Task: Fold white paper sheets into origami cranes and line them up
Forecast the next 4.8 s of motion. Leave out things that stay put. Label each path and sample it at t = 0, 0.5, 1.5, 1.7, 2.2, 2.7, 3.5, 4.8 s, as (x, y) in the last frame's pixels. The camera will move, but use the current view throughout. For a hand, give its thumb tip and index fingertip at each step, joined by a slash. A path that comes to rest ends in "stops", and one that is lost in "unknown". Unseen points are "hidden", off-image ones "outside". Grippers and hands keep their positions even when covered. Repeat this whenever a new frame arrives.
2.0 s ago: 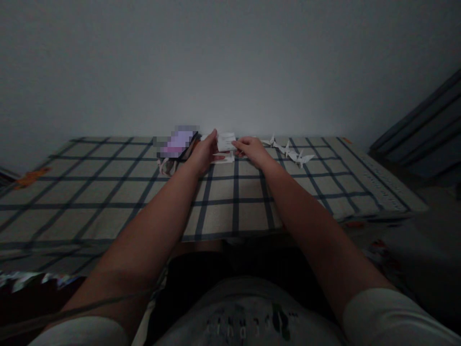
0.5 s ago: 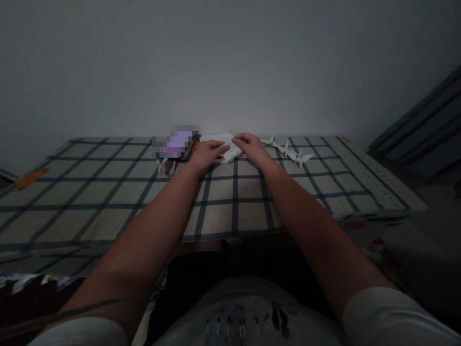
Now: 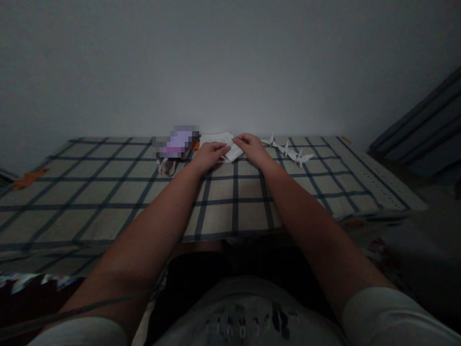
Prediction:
left hand: (233, 148)/(232, 151) (233, 150)/(232, 154) (226, 141)/(225, 144) (225, 140)/(225, 142) (223, 139)/(222, 142) (224, 142)/(223, 145) (228, 146)/(226, 149) (222, 137)/(220, 142)
right hand: (232, 140)/(234, 144) (232, 141)/(234, 146) (229, 143)/(232, 149) (230, 142)/(233, 147) (229, 145)/(230, 150) (234, 138)/(232, 142) (229, 148)/(230, 154) (231, 143)/(234, 151)

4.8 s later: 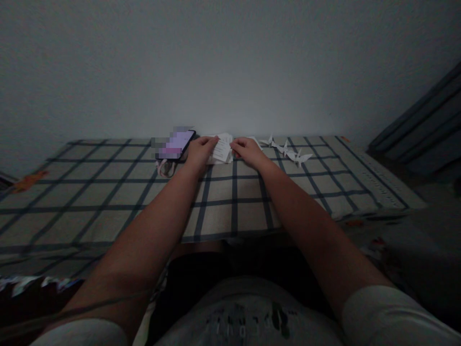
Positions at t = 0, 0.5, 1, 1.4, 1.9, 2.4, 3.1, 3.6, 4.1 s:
white printed paper sheet: (223, 150) (227, 146) (229, 146) (227, 146) (225, 147) (227, 140) stops
right hand: (230, 144)/(233, 152) (235, 139)/(236, 145) (237, 138)/(237, 144) (235, 136)/(236, 144) (235, 143)/(229, 138) (233, 139)/(235, 145) (231, 144)/(229, 137) (231, 146)/(229, 136) (232, 142)/(229, 140)

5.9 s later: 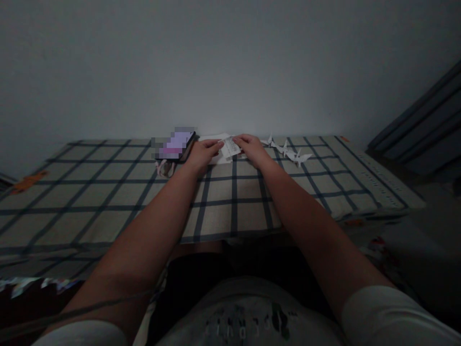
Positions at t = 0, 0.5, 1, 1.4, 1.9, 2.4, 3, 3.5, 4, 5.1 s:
white printed paper sheet: (230, 148) (231, 151) (229, 152) (229, 151) (227, 155) (226, 157) (226, 153) (230, 157) (227, 154) (226, 139)
right hand: (232, 139)/(232, 143) (232, 137)/(234, 146) (230, 141)/(232, 146) (231, 141)/(232, 146) (228, 146)/(231, 153) (226, 147)/(230, 155) (231, 143)/(235, 149) (229, 148)/(229, 150) (231, 143)/(231, 147) (231, 142)/(233, 145)

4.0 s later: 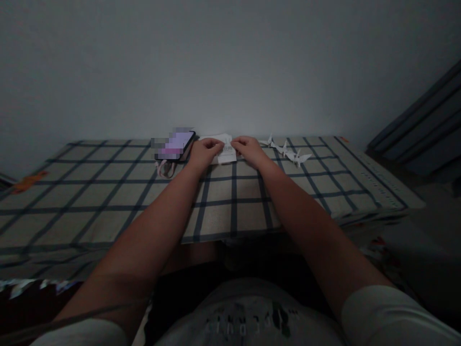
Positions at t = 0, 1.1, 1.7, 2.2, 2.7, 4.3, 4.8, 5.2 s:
white printed paper sheet: (227, 154) (226, 139) (227, 140) (229, 143) (224, 139) (224, 141) (221, 140) (226, 133)
left hand: (224, 146)/(222, 147) (221, 140)/(220, 144) (218, 139)/(219, 136) (219, 141)/(219, 138) (217, 139)/(217, 144) (214, 143)/(217, 139) (211, 139)/(204, 127) (209, 136)/(216, 137)
right hand: (231, 143)/(231, 147) (231, 143)/(233, 145) (235, 142)/(234, 144) (233, 137)/(233, 144) (233, 142)/(230, 143) (235, 137)/(240, 140) (239, 141)/(233, 139) (236, 135)/(236, 140)

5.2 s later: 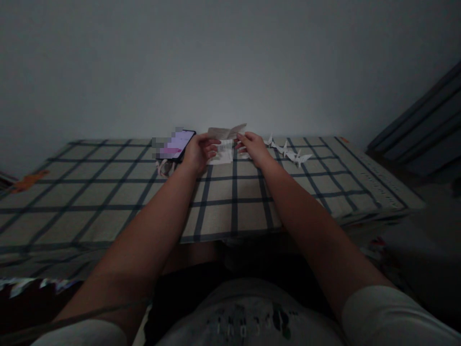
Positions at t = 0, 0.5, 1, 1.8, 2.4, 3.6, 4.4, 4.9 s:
left hand: (209, 135)/(216, 136) (220, 136)/(217, 140) (220, 139)/(213, 140) (223, 142)/(208, 124) (224, 145)/(208, 125) (226, 144)/(208, 123) (227, 148)/(212, 125) (228, 151)/(214, 126)
right hand: (236, 135)/(236, 140) (235, 132)/(237, 140) (235, 136)/(243, 141) (233, 139)/(235, 141) (231, 143)/(233, 144) (230, 144)/(230, 141) (228, 146)/(230, 148) (228, 149)/(225, 149)

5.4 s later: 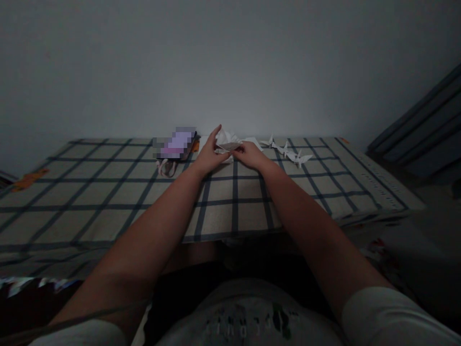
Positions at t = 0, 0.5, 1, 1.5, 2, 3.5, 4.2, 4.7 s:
left hand: (233, 156)/(221, 126) (230, 148)/(215, 125) (229, 150)/(218, 128) (228, 148)/(220, 129) (230, 146)/(226, 143) unknown
right hand: (230, 152)/(227, 151) (231, 145)/(233, 148) (232, 143)/(234, 143) (231, 145)/(232, 147) (232, 144)/(232, 145) (233, 142)/(234, 144) (234, 142)/(235, 145) (229, 146)/(229, 147)

